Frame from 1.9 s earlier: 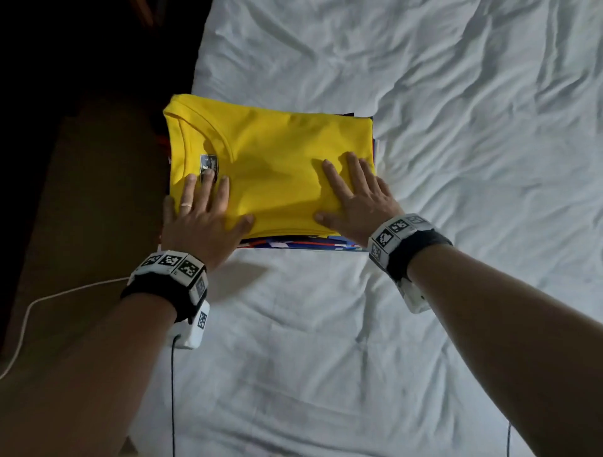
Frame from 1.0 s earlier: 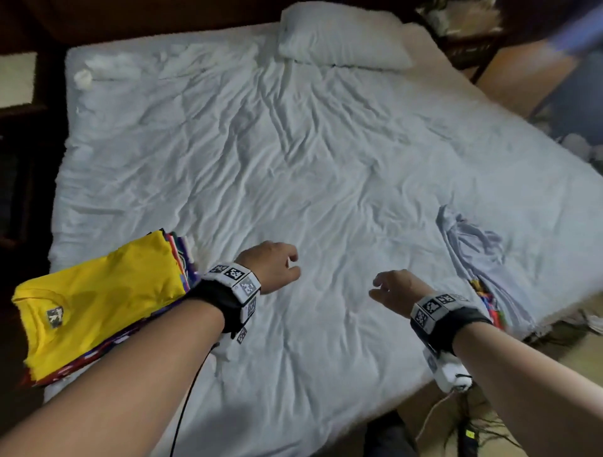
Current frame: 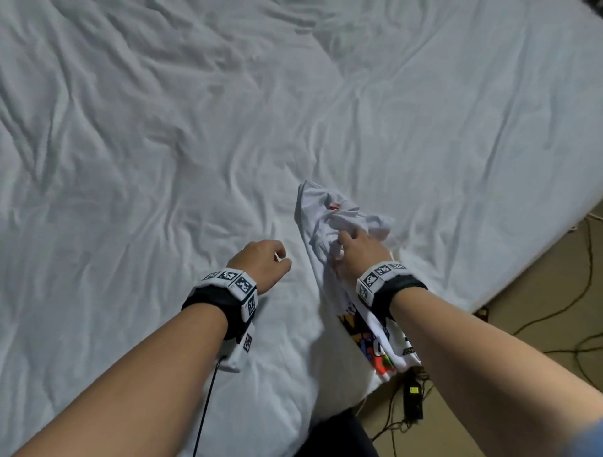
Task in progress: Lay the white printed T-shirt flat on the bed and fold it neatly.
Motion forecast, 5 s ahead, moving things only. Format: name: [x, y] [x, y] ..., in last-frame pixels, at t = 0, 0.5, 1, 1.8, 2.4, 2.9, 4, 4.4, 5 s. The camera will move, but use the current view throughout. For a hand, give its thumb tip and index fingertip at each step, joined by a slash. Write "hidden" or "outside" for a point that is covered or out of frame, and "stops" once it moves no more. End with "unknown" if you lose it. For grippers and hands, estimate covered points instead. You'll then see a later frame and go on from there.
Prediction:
white printed T-shirt: [351, 278] [376, 338] hidden hidden hidden hidden hidden hidden hidden
left hand: [288, 261]/[283, 260] [243, 285]/[239, 273] unknown
right hand: [338, 260]/[340, 242] [306, 265]/[323, 269] unknown

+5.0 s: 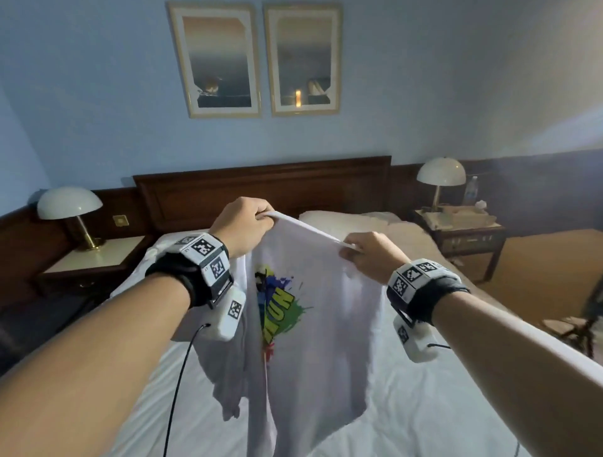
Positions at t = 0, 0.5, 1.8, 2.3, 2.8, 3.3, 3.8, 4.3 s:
white printed T-shirt: [301, 330] [283, 354] [279, 238] [280, 383] [278, 405] [285, 410] [280, 415] [269, 417]
left hand: [266, 221]/[271, 228] [182, 275]/[198, 281] [206, 191]/[211, 187] outside outside outside outside outside
right hand: [341, 253]/[347, 258] [367, 270]/[382, 277] [369, 213]/[369, 217] [382, 431]/[381, 430] outside outside outside outside

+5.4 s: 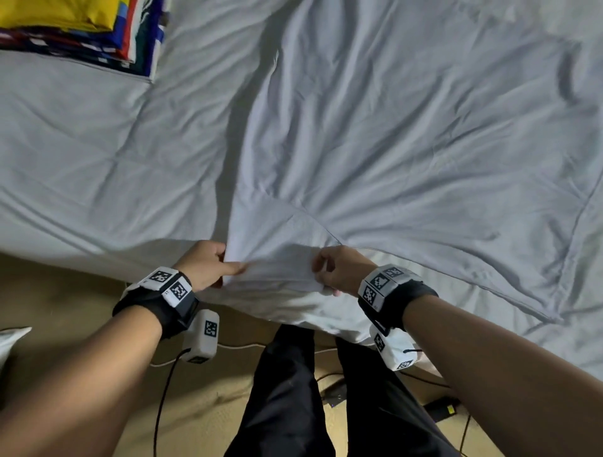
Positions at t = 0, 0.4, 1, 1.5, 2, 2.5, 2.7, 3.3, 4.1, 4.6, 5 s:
white printed T-shirt: [415, 137] [416, 128] [380, 136] [369, 117] [367, 128] [360, 129] [360, 135] [389, 133] [412, 136] [419, 137] [423, 136]
left hand: [248, 264]/[240, 264] [235, 213]/[224, 232] [242, 96]/[244, 131] [245, 121]/[237, 133] [247, 129]/[244, 135] [242, 127]/[239, 137] [235, 129]/[235, 137] [225, 174]/[221, 186] [313, 245]/[330, 235] [396, 264]/[378, 239] [439, 198]/[427, 160]
right hand: [321, 276]/[316, 274] [334, 200]/[332, 207] [277, 18]/[277, 25] [272, 9]/[269, 13] [267, 24]/[269, 23] [247, 78]/[240, 80] [241, 78]/[240, 84] [342, 185]/[338, 173] [554, 332]/[551, 321] [517, 315]/[518, 298] [494, 213]/[504, 181]

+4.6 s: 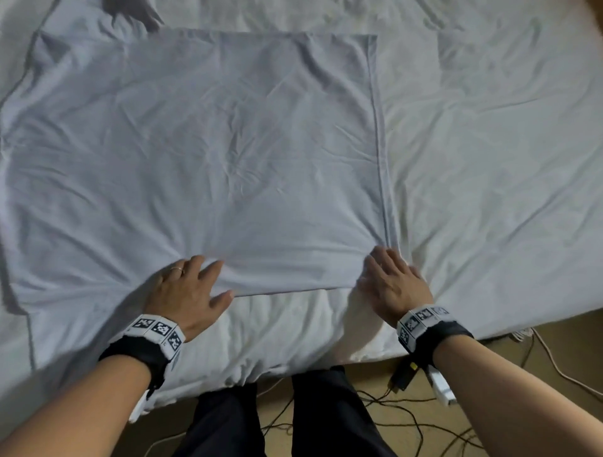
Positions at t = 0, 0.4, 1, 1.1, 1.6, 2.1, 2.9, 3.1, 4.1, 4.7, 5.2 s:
white printed T-shirt: [203, 165] [217, 159] [217, 159] [217, 159] [217, 159] [217, 159] [193, 170] [186, 172] [200, 142] [212, 117] [211, 114]
left hand: [230, 297]/[215, 276] [246, 214]/[224, 182] [240, 176]/[212, 149] [242, 177]/[213, 150] [240, 182]/[212, 154] [237, 191]/[213, 160] [156, 322]/[152, 295] [156, 325]/[147, 307] [133, 221]/[138, 230] [137, 126]/[145, 122] [153, 119]/[141, 103]
right hand: [361, 285]/[364, 265] [303, 204]/[300, 171] [327, 134]/[331, 111] [341, 114]/[351, 97] [337, 78]/[337, 51] [343, 203]/[350, 178] [350, 290]/[364, 282] [376, 284]/[393, 281] [362, 212]/[356, 222] [352, 128]/[343, 135] [357, 119]/[360, 116]

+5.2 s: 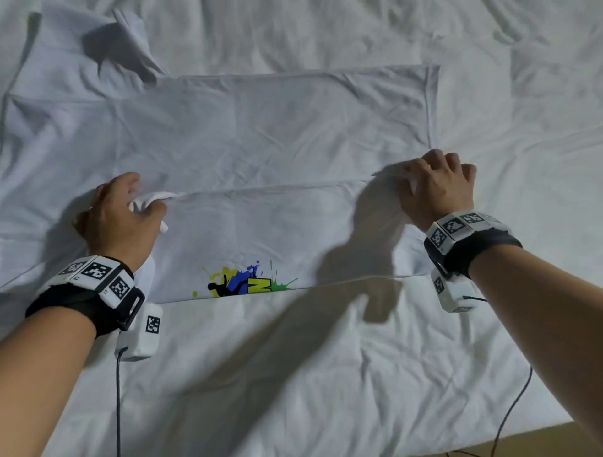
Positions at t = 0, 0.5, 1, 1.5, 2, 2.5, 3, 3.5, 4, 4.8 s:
white printed T-shirt: [226, 184] [223, 191] [217, 195] [248, 318] [250, 306] [251, 302] [251, 302] [249, 314] [224, 333] [183, 367]
left hand: [157, 205]/[141, 178] [202, 311]/[198, 259] [123, 305]/[141, 277] outside/[171, 414] [190, 341]/[182, 332] [290, 398]/[272, 344] [212, 423]/[198, 387] [43, 390]/[54, 360] [46, 440]/[40, 423] outside
right hand: [408, 181]/[410, 173] [387, 291]/[393, 249] [422, 274]/[412, 261] [464, 392]/[453, 369] [461, 294]/[456, 288] [379, 369]/[374, 326] [312, 389]/[306, 356] [215, 376]/[211, 337] [139, 349]/[148, 321] [89, 300]/[91, 293]

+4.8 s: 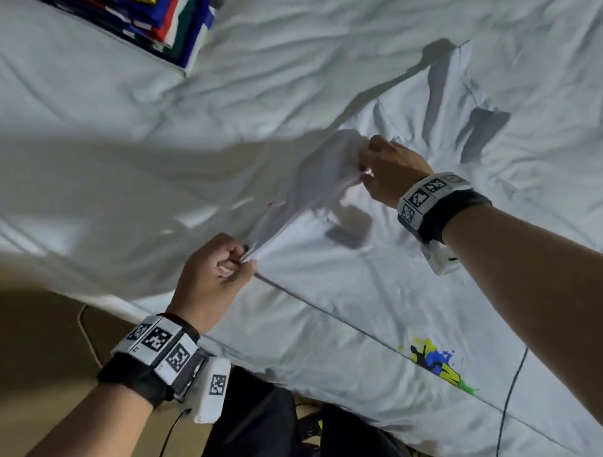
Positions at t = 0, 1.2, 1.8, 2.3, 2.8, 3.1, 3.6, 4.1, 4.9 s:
white printed T-shirt: [438, 273] [454, 267] [452, 270] [455, 272] [461, 279] [457, 278] stops
left hand: [253, 262]/[242, 261] [313, 272]/[303, 224] [310, 276]/[289, 223] [288, 263]/[287, 215] [274, 251]/[285, 248] [270, 258]/[276, 256] [311, 278]/[300, 264] [332, 301]/[333, 255] [484, 208]/[512, 184]
right hand: [367, 172]/[363, 168] [348, 243]/[349, 210] [388, 182]/[368, 153] [425, 261]/[426, 256] [406, 332]/[402, 329] [406, 345]/[404, 340] [410, 312]/[409, 309] [457, 345]/[468, 313] outside

